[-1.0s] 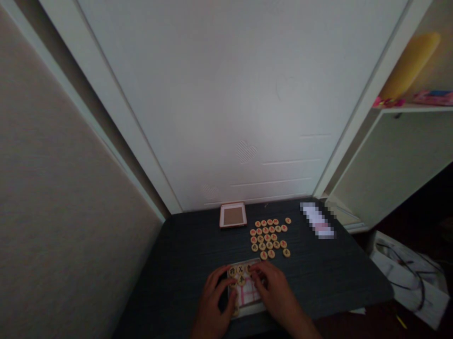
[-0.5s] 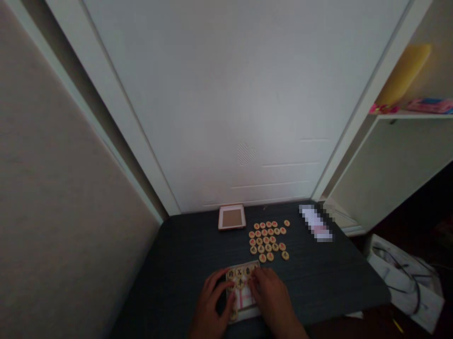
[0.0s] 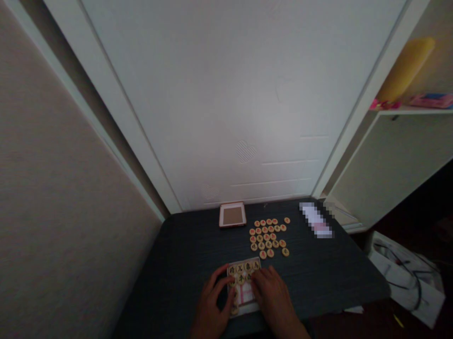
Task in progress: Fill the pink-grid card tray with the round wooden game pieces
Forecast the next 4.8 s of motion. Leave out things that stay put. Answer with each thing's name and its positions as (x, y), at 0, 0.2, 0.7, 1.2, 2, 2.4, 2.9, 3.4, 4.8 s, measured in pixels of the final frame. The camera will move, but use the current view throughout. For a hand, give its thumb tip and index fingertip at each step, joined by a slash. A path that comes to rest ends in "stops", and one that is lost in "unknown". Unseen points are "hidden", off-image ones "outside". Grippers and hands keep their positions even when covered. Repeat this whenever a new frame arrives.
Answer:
left hand: (232, 290)/(235, 281) (232, 290)/(235, 279) (232, 290)/(235, 281) (229, 287)/(230, 274) (229, 285)/(230, 276) (224, 276)/(226, 271) (257, 249)/(259, 249) (256, 255)/(260, 254) (231, 267)/(233, 265)
right hand: (258, 283)/(251, 283) (258, 284)/(250, 282) (258, 283)/(251, 282) (290, 255)/(286, 248) (284, 251)/(280, 242) (285, 251)/(283, 243) (288, 253)/(283, 249) (279, 263)/(269, 253) (289, 249)/(283, 243)

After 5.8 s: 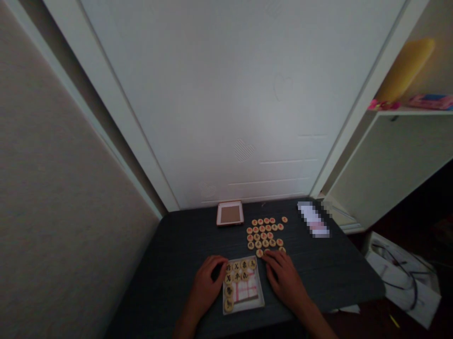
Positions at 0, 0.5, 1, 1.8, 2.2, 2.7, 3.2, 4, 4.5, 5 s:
left hand: (227, 265)/(229, 263) (227, 265)/(229, 263) (226, 265)/(229, 263) (227, 264)/(230, 263) (235, 255)/(239, 252) (244, 257)/(249, 259) (244, 260)/(249, 261) (240, 257)/(244, 260) stops
right hand: (271, 266)/(261, 256) (271, 265)/(264, 256) (282, 253)/(275, 246) (288, 247)/(286, 241) (290, 247)/(282, 237) (282, 251)/(276, 241) (282, 251)/(276, 242) (290, 241)/(281, 236) (287, 242)/(276, 231) (289, 242)/(279, 230)

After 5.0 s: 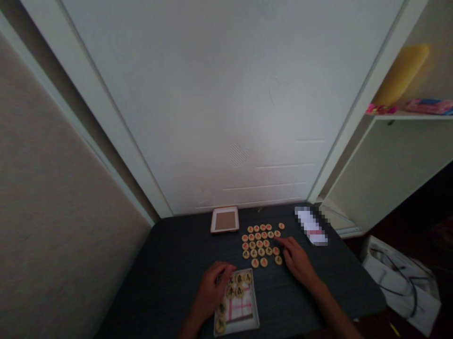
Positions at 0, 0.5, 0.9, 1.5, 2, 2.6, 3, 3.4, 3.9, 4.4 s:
round wooden game piece: (246, 254) (246, 254) (246, 254) (245, 254) (237, 256) (240, 251) (236, 265) (235, 292) (233, 306) (231, 309)
left hand: (231, 268)/(236, 271) (241, 255)/(244, 253) (247, 252)/(248, 251) (247, 254)/(245, 254) (240, 258)/(240, 252) (245, 252)/(244, 250) (239, 268)/(238, 265) (238, 297)/(238, 293) (216, 308)/(218, 302) (223, 306)/(219, 308)
right hand: (286, 251)/(275, 239) (279, 275)/(271, 266) (276, 276)/(267, 266) (277, 278)/(268, 269) (277, 277)/(268, 269) (277, 277)/(269, 269) (275, 280)/(268, 272) (237, 293)/(236, 293) (240, 306)/(235, 307) (246, 309)/(238, 309)

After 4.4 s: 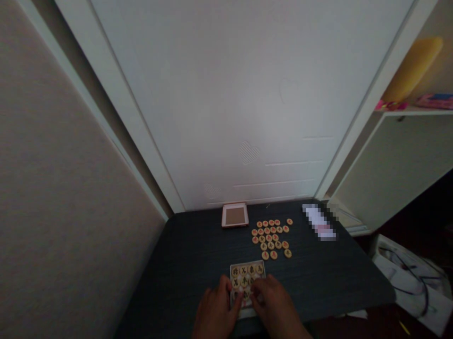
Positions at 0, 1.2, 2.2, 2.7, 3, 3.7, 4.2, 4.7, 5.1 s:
left hand: (238, 292)/(233, 294) (234, 288)/(232, 294) (232, 274)/(230, 281) (232, 278)/(232, 284) (230, 282)/(233, 279) (230, 280)/(232, 276) (231, 278)/(230, 274) (240, 249)/(243, 254) (264, 243)/(267, 243)
right hand: (259, 295)/(252, 295) (267, 294)/(255, 287) (279, 289)/(265, 277) (268, 286)/(262, 281) (267, 284)/(261, 280) (287, 255)/(283, 250) (286, 252)/(279, 245) (286, 253)/(278, 243) (291, 247)/(285, 242)

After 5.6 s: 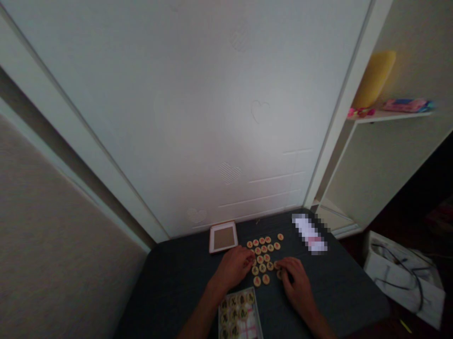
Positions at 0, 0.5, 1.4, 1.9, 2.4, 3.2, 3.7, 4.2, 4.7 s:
round wooden game piece: (270, 266) (270, 266) (270, 266) (270, 266) (270, 269) (257, 315) (248, 323) (247, 327) (245, 332)
left hand: (252, 263)/(254, 262) (249, 267)/(253, 266) (251, 259)/(250, 269) (221, 295)/(223, 290) (222, 301)/(224, 294) (227, 305)/(228, 294) (228, 311)/(227, 296) (226, 314)/(226, 299) (222, 317)/(225, 303)
right hand: (284, 270)/(277, 266) (288, 272)/(280, 268) (285, 273)/(278, 267) (274, 271)/(270, 268) (273, 273)/(271, 272) (263, 328)/(253, 316) (262, 338)/(245, 325) (263, 329)/(248, 311) (252, 336)/(246, 334)

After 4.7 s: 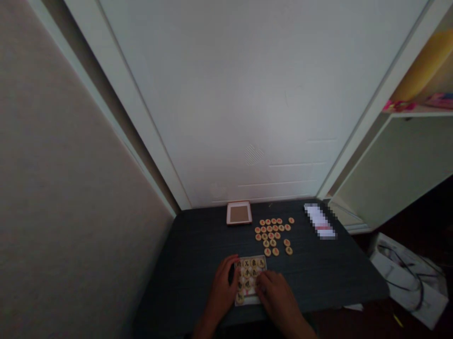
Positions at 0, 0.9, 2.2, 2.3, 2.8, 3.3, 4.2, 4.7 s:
left hand: (238, 269)/(240, 260) (237, 267)/(240, 260) (244, 287)/(248, 277) (244, 286)/(248, 277) (244, 285)/(247, 273) (240, 280)/(245, 270) (238, 275)/(242, 266) (243, 282)/(249, 268)
right hand: (261, 288)/(257, 285) (268, 282)/(263, 282) (262, 289)/(259, 275) (262, 289)/(259, 275) (260, 283)/(257, 275) (261, 281)/(258, 273) (262, 278)/(255, 266) (263, 282)/(257, 267)

